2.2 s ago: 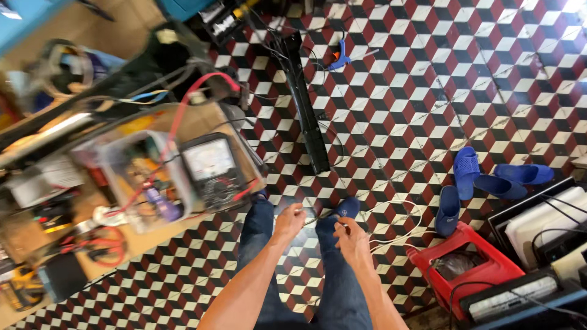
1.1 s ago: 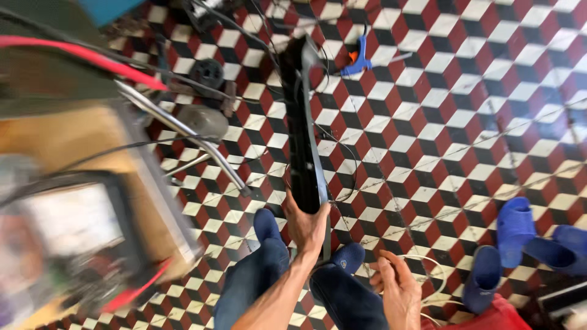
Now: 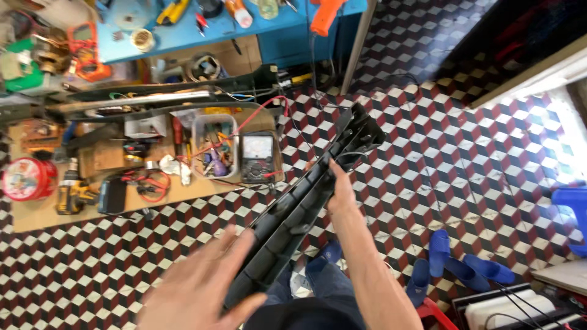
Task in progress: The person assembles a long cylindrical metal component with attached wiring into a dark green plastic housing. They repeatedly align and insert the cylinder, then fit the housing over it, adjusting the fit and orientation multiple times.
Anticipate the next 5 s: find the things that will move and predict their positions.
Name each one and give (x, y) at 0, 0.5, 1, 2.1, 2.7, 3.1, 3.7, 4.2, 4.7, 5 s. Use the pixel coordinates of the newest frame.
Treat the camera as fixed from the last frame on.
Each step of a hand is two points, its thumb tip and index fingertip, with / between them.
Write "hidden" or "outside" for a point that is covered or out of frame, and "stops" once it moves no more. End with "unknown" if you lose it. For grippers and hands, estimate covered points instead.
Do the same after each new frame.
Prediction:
long dark green plastic housing cover: (301, 206) (338, 262) (316, 120) (74, 130) (73, 56) (99, 54) (137, 34) (123, 20) (124, 24) (120, 27)
black power cord: (358, 158) (356, 159) (354, 161) (410, 137) (360, 140) (300, 145) (255, 101) (237, 74) stops
red multimeter test lead: (252, 115) (252, 115) (252, 115) (252, 115) (252, 115) (252, 115) (252, 115) (238, 114) (200, 88) (197, 105)
left hand: (238, 303)/(230, 247) (312, 246)/(328, 209) (334, 99)/(325, 93) (58, 132)/(92, 118) (109, 80)/(136, 78) (106, 64)/(134, 60) (127, 40)/(155, 38) (112, 30)/(140, 32) (113, 34)/(144, 37) (103, 32)/(132, 35)
right hand: (329, 160)/(313, 163) (342, 165)/(322, 177) (369, 182)/(355, 193) (505, 189)/(514, 185) (230, 159)/(242, 133) (323, 132)/(325, 138) (264, 157)/(270, 155) (277, 116)/(275, 110) (259, 108)/(259, 110) (251, 124)/(255, 124)

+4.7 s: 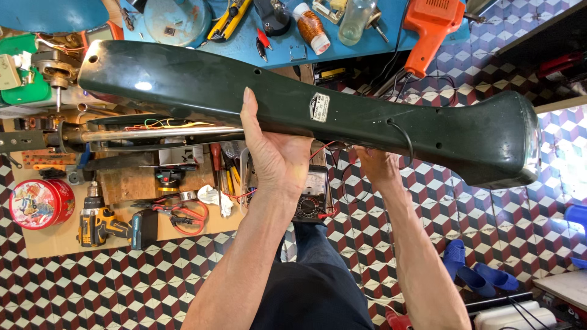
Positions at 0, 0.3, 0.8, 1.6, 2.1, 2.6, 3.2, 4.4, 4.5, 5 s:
long dark green plastic housing cover: (298, 107) (292, 111) (273, 126) (279, 195) (271, 187) (278, 163) (288, 164) (362, 124) (364, 124) (357, 128)
black power cord: (409, 148) (409, 148) (409, 148) (409, 148) (409, 148) (393, 200) (436, 224) (431, 169) (424, 173) (411, 159)
red multimeter test lead: (328, 147) (345, 185) (356, 197) stops
left hand: (247, 96)/(271, 85) (237, 98)/(260, 86) (223, 119)/(247, 106) (227, 206)/(254, 196) (274, 216)/(283, 159) (284, 187)/(295, 135) (289, 184)/(305, 141) (357, 155)/(378, 87) (358, 155)/(379, 88) (351, 155)/(373, 89)
right hand: (359, 143)/(357, 143) (350, 162)/(350, 159) (354, 185)/(363, 162) (384, 195)/(376, 183) (380, 191)/(377, 180) (452, 214)/(426, 208) outside/(557, 289) (390, 216)/(391, 219) (387, 182)/(385, 181) (337, 167)/(333, 164)

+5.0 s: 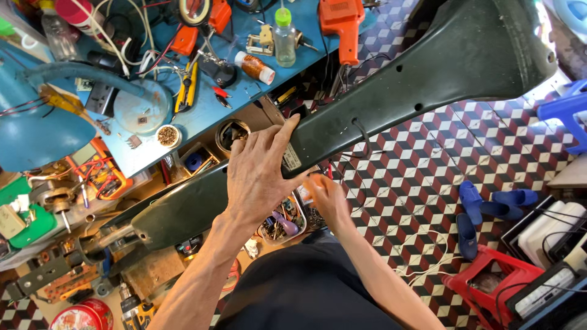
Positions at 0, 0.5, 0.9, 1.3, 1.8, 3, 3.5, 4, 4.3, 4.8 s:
long dark green plastic housing cover: (301, 149) (301, 156) (301, 160) (291, 169) (287, 170) (292, 194) (302, 205) (310, 177) (323, 175) (336, 159)
black power cord: (353, 156) (347, 181) (317, 205) (322, 201) (338, 193) (352, 196) (474, 191) (419, 176) (375, 160) (386, 143)
left hand: (309, 173)/(295, 114) (308, 177)/(297, 124) (305, 186)/(297, 129) (296, 192)/(286, 137) (292, 193)/(282, 138) (291, 220)/(283, 164) (314, 219)/(313, 176) (322, 194)/(316, 152) (331, 192)/(329, 147) (349, 176)/(338, 134)
right hand: (313, 182)/(309, 181) (296, 186)/(293, 185) (270, 254)/(268, 254) (277, 250)/(282, 249) (264, 248)/(254, 231) (344, 213)/(357, 208) (554, 165)/(534, 165) (497, 222)/(466, 223) (385, 163)/(375, 172) (385, 139)/(379, 139)

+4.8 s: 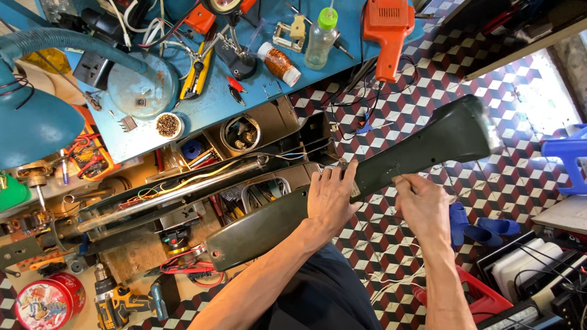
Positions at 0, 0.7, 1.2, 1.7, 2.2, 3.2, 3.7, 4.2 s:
long dark green plastic housing cover: (347, 186) (338, 161) (294, 169) (269, 181) (243, 196) (226, 207) (225, 207) (217, 194)
black power cord: (404, 183) (420, 146) (447, 183) (396, 163) (358, 188) (316, 212) (310, 213) (300, 202)
left hand: (357, 205)/(355, 161) (341, 183)/(348, 135) (308, 181)/(308, 136) (279, 199)/(278, 155) (249, 216)/(252, 172) (227, 227)/(220, 191) (221, 228)/(218, 190) (219, 215)/(212, 176)
right hand: (404, 181)/(397, 177) (432, 152)/(422, 151) (485, 134)/(473, 137) (439, 172)/(429, 172) (394, 174)/(391, 176) (350, 224)/(350, 221) (341, 227)/(343, 222) (328, 220)/(331, 215)

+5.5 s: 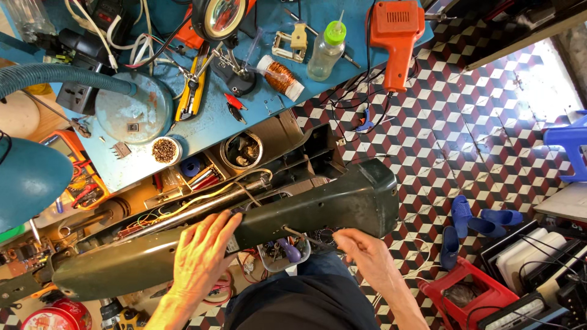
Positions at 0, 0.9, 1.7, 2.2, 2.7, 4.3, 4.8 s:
long dark green plastic housing cover: (234, 234) (229, 217) (232, 214) (235, 214) (232, 215) (240, 188) (246, 190)
black power cord: (316, 241) (310, 208) (306, 203) (295, 185) stops
left hand: (236, 256)/(235, 212) (237, 234)/(229, 193) (242, 229)/(234, 190) (243, 229)/(234, 191) (242, 231)/(231, 192) (223, 224)/(212, 196) (221, 216)/(215, 200)
right hand: (339, 237)/(334, 236) (329, 194)/(325, 199) (326, 197)/(324, 198) (364, 179)/(379, 175) (352, 178)/(374, 167) (371, 160)/(386, 153) (371, 151)/(387, 144)

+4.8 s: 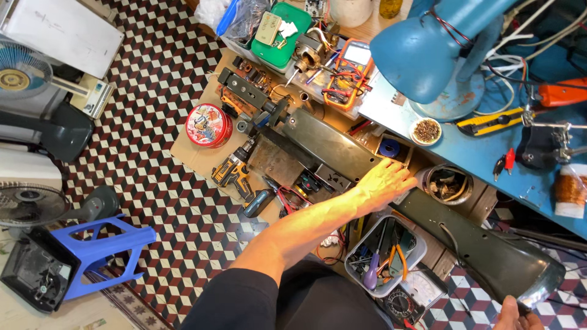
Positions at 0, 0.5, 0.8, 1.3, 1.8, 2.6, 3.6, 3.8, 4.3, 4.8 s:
long dark green plastic housing cover: (404, 197) (393, 193) (367, 167) (343, 150) (329, 139) (323, 133) (323, 137) (322, 140) (330, 151) (338, 152)
left hand: (390, 192)/(408, 182) (387, 194)/(409, 174) (309, 167)/(309, 154) (264, 127)/(271, 128) (264, 122)/(271, 122) (258, 95)/(274, 104) (247, 101)/(264, 100) (260, 105)/(274, 112) (265, 115)/(275, 116) (270, 116)/(279, 116)

